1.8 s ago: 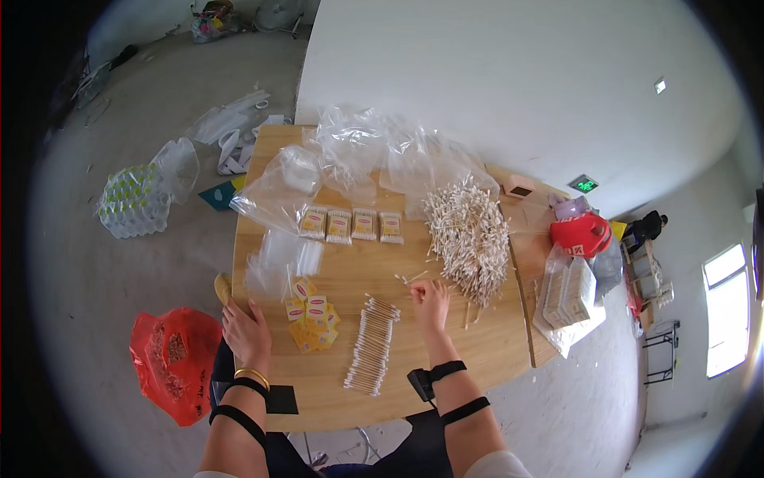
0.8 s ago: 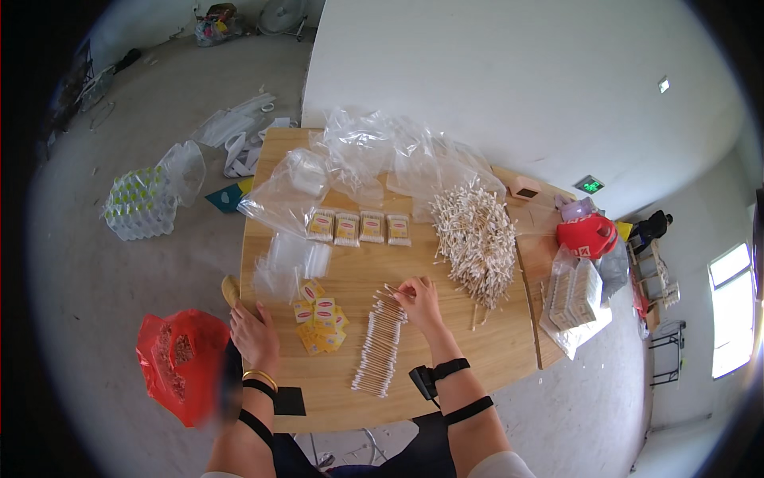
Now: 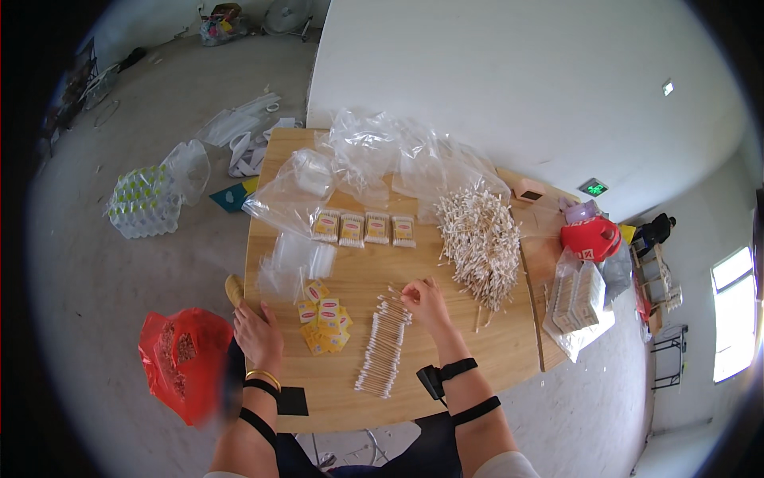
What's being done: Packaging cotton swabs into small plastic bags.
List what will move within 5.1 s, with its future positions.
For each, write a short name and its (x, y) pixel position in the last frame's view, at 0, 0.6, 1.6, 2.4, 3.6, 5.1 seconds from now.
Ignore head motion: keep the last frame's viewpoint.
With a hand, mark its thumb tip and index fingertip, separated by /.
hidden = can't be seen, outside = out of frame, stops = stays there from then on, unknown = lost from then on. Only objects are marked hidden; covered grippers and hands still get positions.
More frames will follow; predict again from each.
left hand: (262, 304)/(242, 302) (264, 306)/(243, 302) (263, 304)/(243, 301) (330, 340)/(317, 309) (402, 327)/(395, 283) (402, 323)/(396, 285)
right hand: (405, 297)/(408, 292) (423, 278)/(446, 260) (410, 306)/(411, 299) (432, 337)/(448, 321) unknown

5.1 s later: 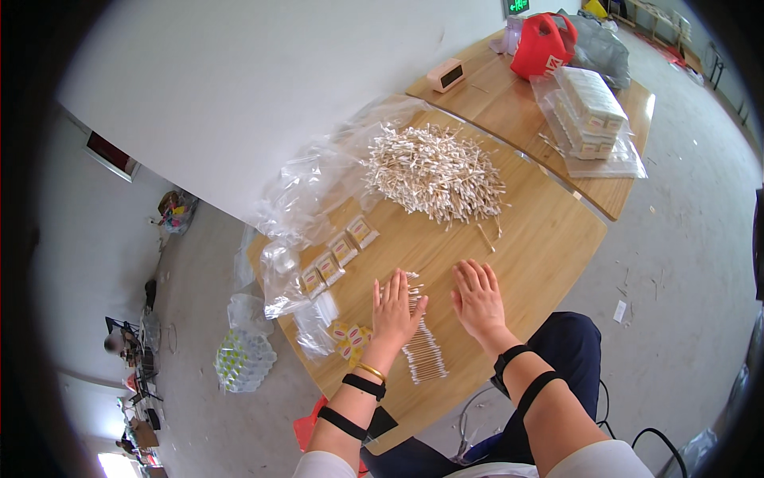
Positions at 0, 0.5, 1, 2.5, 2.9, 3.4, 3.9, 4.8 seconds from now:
left hand: (425, 298)/(399, 271) (413, 305)/(382, 277) unknown

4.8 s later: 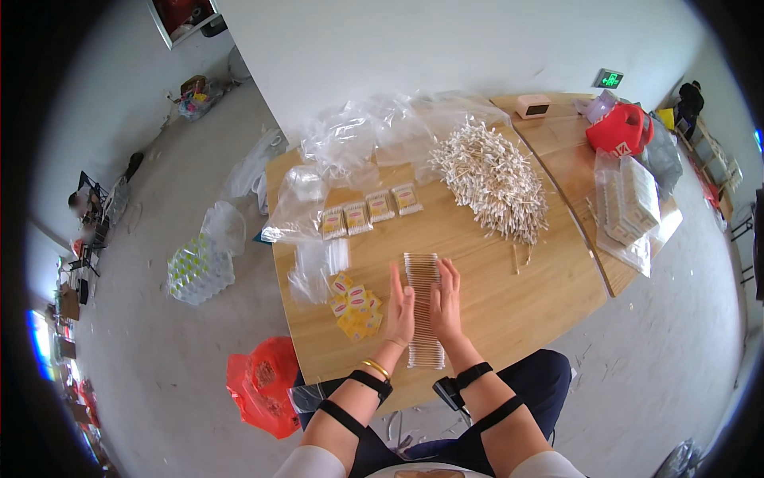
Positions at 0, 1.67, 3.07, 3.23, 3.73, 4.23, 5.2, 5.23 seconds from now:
left hand: (410, 290)/(395, 267) (444, 376)/(423, 341) (421, 368)/(396, 334) (431, 372)/(404, 336) (439, 380)/(429, 344) (352, 305)/(339, 302) (338, 303)/(335, 303) (339, 303)/(336, 303)
right hand: (435, 286)/(439, 261) (444, 345)/(431, 333) (423, 377)/(441, 340) (420, 373)/(436, 339) (419, 371)/(433, 339) unknown

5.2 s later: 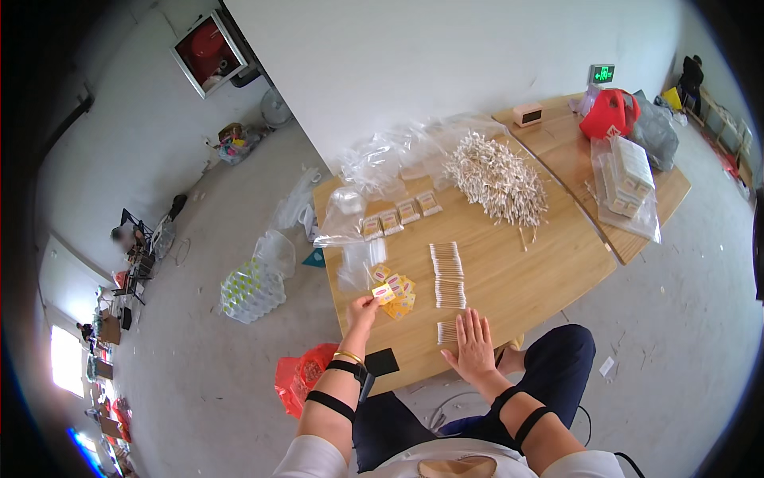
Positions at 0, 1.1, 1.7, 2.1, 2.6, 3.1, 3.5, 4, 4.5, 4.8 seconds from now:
small bunch of cotton swabs: (451, 332) (451, 332) (451, 332) (451, 332) (447, 331) (387, 360) (376, 363) (362, 369) (356, 371) (352, 373)
yellow label card: (383, 294) (445, 325) (443, 326) (444, 328) (447, 330) (384, 358) (376, 362) (362, 368) (355, 372) (351, 373)
left hand: (376, 298)/(374, 299) (440, 326)/(438, 321) (442, 327)/(438, 319) (437, 325)/(428, 317) (395, 362)/(390, 359) (373, 368)/(365, 368) (369, 367)/(365, 372) (350, 358)/(346, 363) (343, 360)/(354, 372) (329, 366)/(335, 368)

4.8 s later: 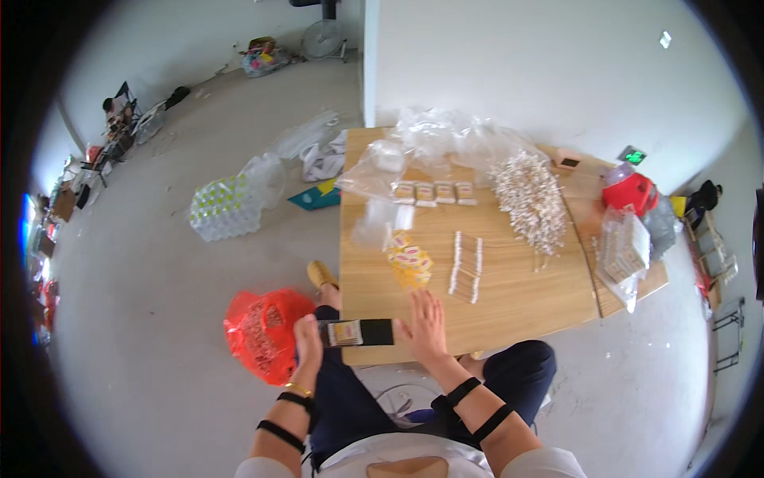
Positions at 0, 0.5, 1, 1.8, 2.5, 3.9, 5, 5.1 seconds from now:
small bunch of cotton swabs: hidden (466, 283) (462, 291) (464, 304) (455, 304) (452, 306) (381, 331) (376, 331)
left hand: (313, 316)/(315, 319) (380, 345)/(371, 326) (460, 332)/(455, 300) (461, 324)/(457, 293) (450, 278)/(451, 274) (457, 321)/(440, 288) (330, 311)/(330, 335) (329, 311)/(333, 334)
right hand: (401, 322)/(420, 295) (468, 287)/(471, 275) (469, 292)/(465, 284) (474, 300)/(469, 289) (468, 306)/(464, 293) (448, 321)/(467, 295) (383, 344)/(387, 314) (382, 345)/(385, 315)

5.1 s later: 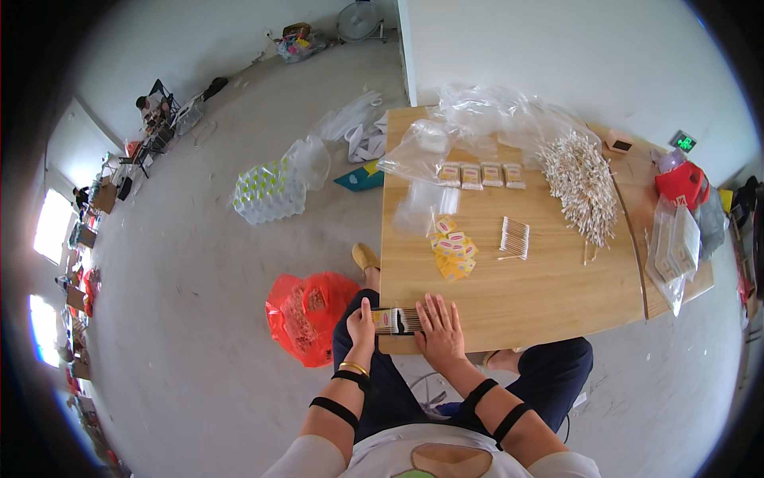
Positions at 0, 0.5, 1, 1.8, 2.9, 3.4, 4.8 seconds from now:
small bunch of cotton swabs: (412, 319) (398, 320) (393, 318) hidden hidden hidden hidden
small bunch of cotton swabs: hidden hidden hidden (510, 248) (510, 263) (506, 273) (494, 282)
left hand: (365, 297)/(369, 319) (364, 295)/(373, 316) (371, 295)/(373, 313) (450, 318)/(446, 300) (511, 287)/(506, 253) (508, 296)/(500, 257) (499, 296)/(483, 261)
right hand: (417, 333)/(422, 303) (394, 337)/(414, 299) (387, 337)/(410, 299) (511, 261)/(511, 259) (515, 264)/(512, 254) (527, 293)/(533, 273) (489, 298)/(509, 270)

